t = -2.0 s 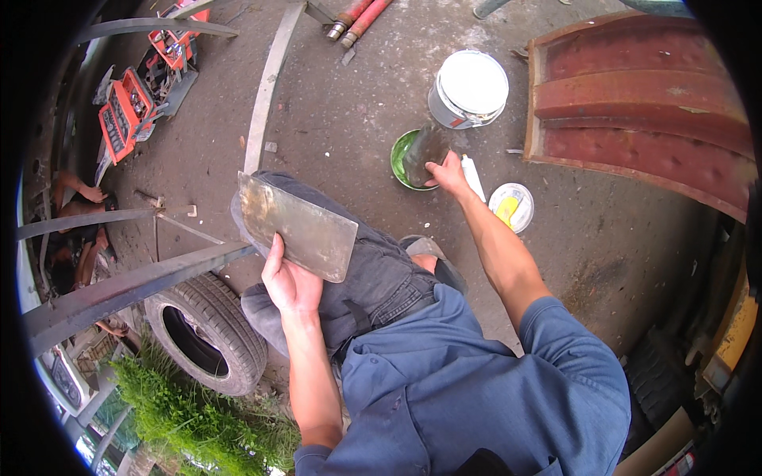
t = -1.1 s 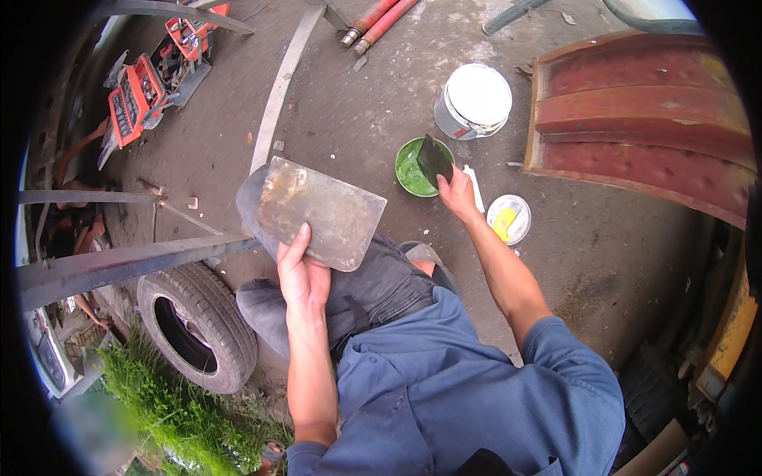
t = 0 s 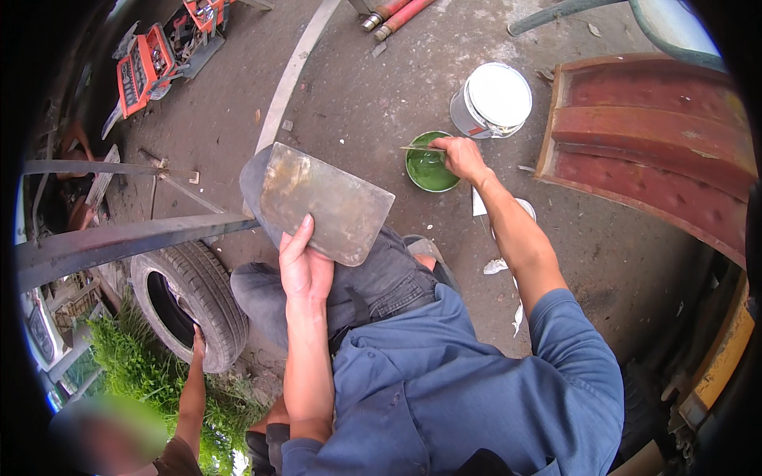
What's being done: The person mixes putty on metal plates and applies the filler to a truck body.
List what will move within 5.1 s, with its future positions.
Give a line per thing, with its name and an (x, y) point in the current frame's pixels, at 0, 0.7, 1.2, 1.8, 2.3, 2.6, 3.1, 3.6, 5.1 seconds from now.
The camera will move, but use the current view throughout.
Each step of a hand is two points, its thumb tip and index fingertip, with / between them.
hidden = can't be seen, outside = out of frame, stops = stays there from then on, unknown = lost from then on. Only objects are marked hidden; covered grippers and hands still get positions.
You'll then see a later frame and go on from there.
large stained metal mixing plate: hidden (325, 200) (337, 190) (329, 200) (327, 202) (324, 201) (325, 201) (345, 194) (360, 197)
dark metal putty spreader plate: (425, 149) (450, 149) (465, 149) (439, 153) (432, 156) (433, 161) (445, 163) (488, 157) (533, 230)
right hand: (450, 151)/(431, 142) (454, 160)/(450, 150) (475, 163)/(471, 154) (444, 167)/(441, 153) (434, 169)/(433, 158) (432, 170)/(432, 159) (444, 174)/(445, 163) (492, 177)/(488, 154) (540, 227)/(540, 204)

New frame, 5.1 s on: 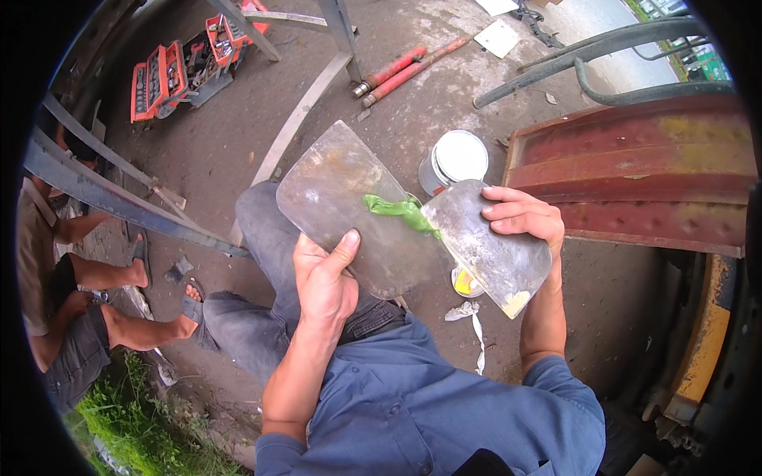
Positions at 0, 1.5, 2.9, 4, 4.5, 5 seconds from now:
large stained metal mixing plate: (357, 212) (354, 202) (292, 218) (294, 226) (291, 221) (292, 235)
dark metal putty spreader plate: (488, 244) (482, 193) (396, 198) (393, 191) (398, 201) (431, 205)
left hand: (356, 234)/(339, 203) (342, 216)/(323, 192) (282, 235)/(280, 222) (287, 240)/(293, 224) (283, 237)/(285, 219) (284, 250)/(278, 230)
right hand: (494, 241)/(492, 223) (485, 220)/(487, 195) (408, 215)/(408, 199) (401, 193)/(394, 195) (398, 199)/(400, 189) (429, 216)/(433, 205)

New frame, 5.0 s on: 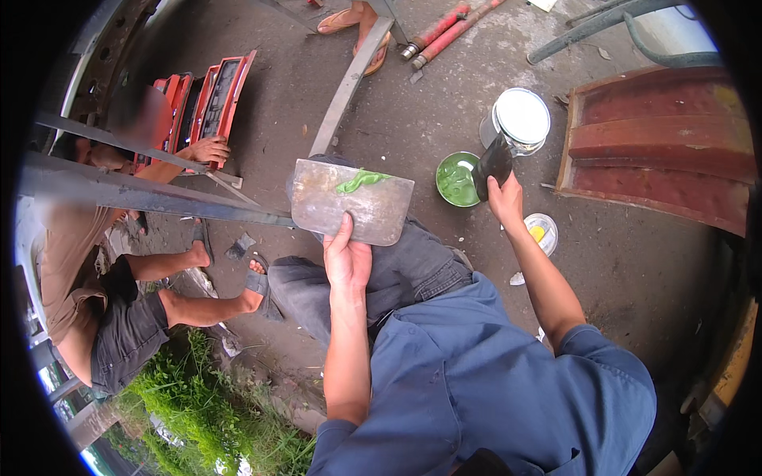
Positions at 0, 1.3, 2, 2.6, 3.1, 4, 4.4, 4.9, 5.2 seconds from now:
large stained metal mixing plate: (351, 202) (349, 205) (366, 198) (440, 179) (445, 185) (384, 162) (398, 180) (282, 234) (313, 251)
dark metal putty spreader plate: (493, 165) (454, 171) (495, 149) (586, 176) (561, 209) (566, 112) (442, 128) (304, 197) (336, 217)
left hand: (344, 218)/(337, 199) (340, 219)/(335, 200) (356, 210)/(348, 193) (428, 190)/(425, 168) (429, 199)/(434, 174) (372, 183)/(359, 155) (389, 200)/(388, 171) (273, 251)/(276, 230) (303, 265)/(301, 241)
right hand: (492, 177)/(495, 165) (466, 177)/(460, 169) (499, 162)/(497, 148) (559, 177)/(559, 161) (588, 227)/(566, 207) (585, 131)/(571, 112) (453, 178)/(431, 165) (551, 257)/(556, 259) (548, 263)/(550, 265)

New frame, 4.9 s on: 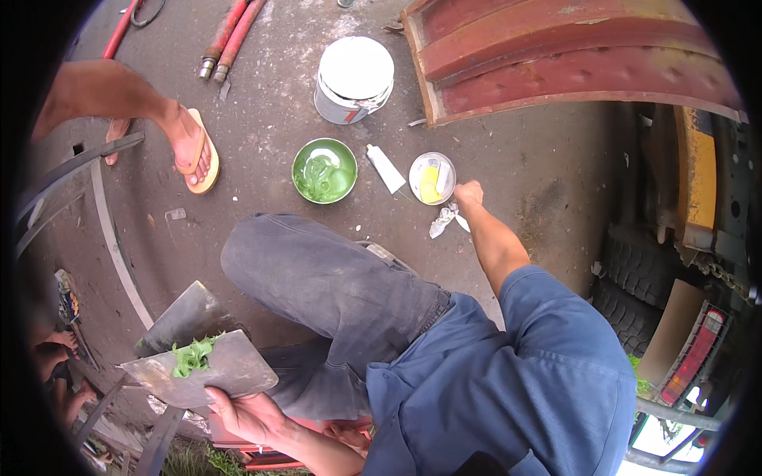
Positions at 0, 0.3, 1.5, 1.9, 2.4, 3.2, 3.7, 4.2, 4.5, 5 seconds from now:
large stained metal mixing plate: (200, 370) (236, 366) (287, 364) (287, 368) (282, 354) (285, 353) (253, 362) (231, 338) (225, 344) (224, 339)
dark metal putty spreader plate: (188, 319) (230, 315) (280, 310) (275, 315) (271, 298) (279, 296) (233, 314) (209, 283) (198, 289) (195, 286)
round white lid with yellow patch: (432, 178) (430, 178) (321, 171) (323, 182) stops
small white hardener tube: (443, 177) (441, 178) (338, 165) hidden hidden hidden (334, 150) (227, 277) (236, 289) (244, 292)
left hand: (207, 394)/(193, 369) (240, 388)/(220, 364) (297, 391)/(267, 367) (296, 394)/(265, 370) (290, 386)/(260, 361) (301, 378)/(273, 363) (265, 384)/(243, 371) (242, 359)/(219, 344) (239, 361)/(215, 347) (236, 356)/(212, 343)
right hand: (455, 186)/(461, 185) (455, 192)/(458, 192) (360, 168)/(364, 166) (352, 200)/(301, 162) (348, 201)/(292, 170) (314, 179)/(328, 128) (332, 137)/(339, 136) (251, 163)/(229, 203) (260, 188)/(239, 200) (269, 192)/(246, 198)

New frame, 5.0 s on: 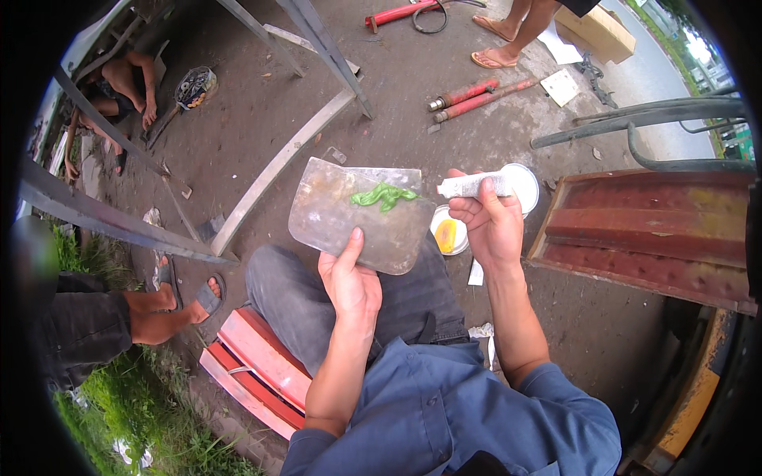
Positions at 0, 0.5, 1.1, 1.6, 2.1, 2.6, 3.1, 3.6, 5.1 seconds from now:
large stained metal mixing plate: (360, 217) (354, 214) (357, 216) (365, 219) (373, 220) (370, 219) (362, 224) (362, 228) (367, 242)
dark metal putty spreader plate: (391, 177) (388, 172) (384, 173) (395, 178) (401, 179) (400, 175) (392, 181) (393, 186) (399, 205)
small white hardener tube: (476, 186) (473, 183) (470, 182) (475, 188) (475, 193) (473, 199) (492, 213) (468, 224) (468, 253)
left hand: (356, 229)/(342, 211) (353, 226)/(340, 208) (358, 232)/(342, 214) (368, 232)/(355, 217) (373, 233)/(360, 217) (370, 236)/(354, 216) (356, 233)/(345, 215) (352, 235)/(341, 216) (357, 252)/(347, 231)
right hand: (485, 182)/(472, 174) (473, 183)/(459, 174) (452, 184)/(448, 181) (455, 184)/(461, 182) (457, 185)/(466, 188) (462, 187)/(472, 191) (483, 208)/(481, 207) (459, 225)/(462, 229) (471, 252)/(476, 241)

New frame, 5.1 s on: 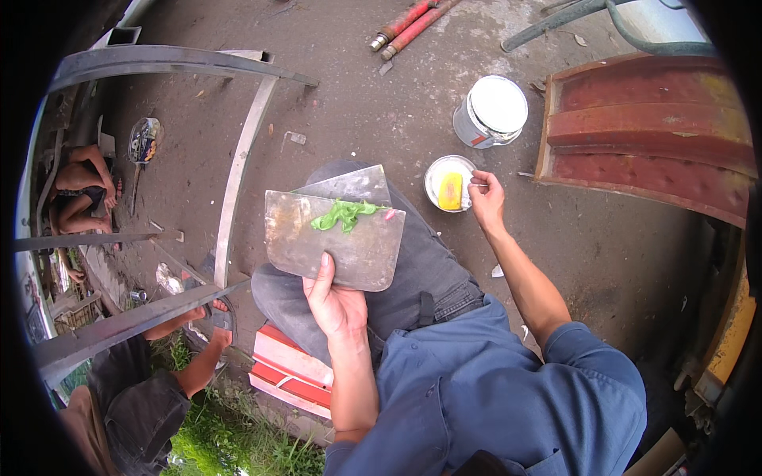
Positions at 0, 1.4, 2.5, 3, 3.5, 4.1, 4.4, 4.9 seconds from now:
large stained metal mixing plate: (333, 240) (238, 313) (168, 320) hidden hidden hidden hidden hidden
dark metal putty spreader plate: (354, 186) (294, 231) (214, 291) hidden hidden hidden hidden hidden
small white hardener tube: (466, 190) (431, 219) hidden hidden hidden hidden hidden hidden
left hand: (325, 257)/(311, 235) (272, 321)/(248, 304) (188, 342)/(163, 314) unknown
right hand: (468, 190)/(470, 176) (300, 220)/(291, 210) (289, 282)/(207, 305) unknown

